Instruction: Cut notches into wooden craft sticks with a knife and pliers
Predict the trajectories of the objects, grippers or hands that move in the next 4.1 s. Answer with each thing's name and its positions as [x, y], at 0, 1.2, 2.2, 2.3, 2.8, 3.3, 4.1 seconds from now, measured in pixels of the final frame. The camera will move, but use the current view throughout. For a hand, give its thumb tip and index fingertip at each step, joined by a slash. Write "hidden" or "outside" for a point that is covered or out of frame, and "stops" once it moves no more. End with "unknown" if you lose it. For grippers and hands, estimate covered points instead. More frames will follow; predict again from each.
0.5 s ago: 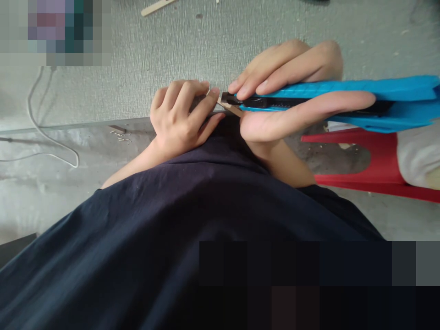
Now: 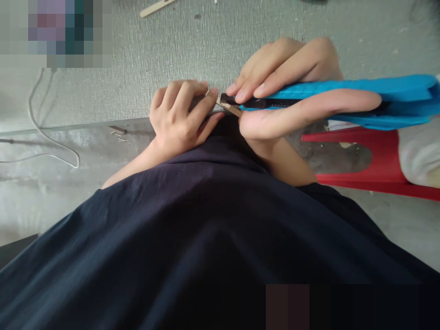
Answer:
blue utility knife: [330, 102] [335, 108] [346, 66] [348, 60] [316, 39] [315, 20] [258, 72]
wooden craft stick: [221, 103] [220, 101] [211, 108] [205, 103] [195, 83] [194, 92] [187, 49]
left hand: [224, 113]/[211, 104] [220, 111]/[214, 101] [198, 109]/[198, 112] [193, 105]/[193, 108] [185, 87]/[184, 91] [186, 85]/[188, 96] [176, 66]/[182, 75]
right hand: [402, 85]/[262, 96] outside/[273, 105] outside/[321, 54] outside/[324, 49] outside/[318, 8] outside [254, 57]/[266, 31]

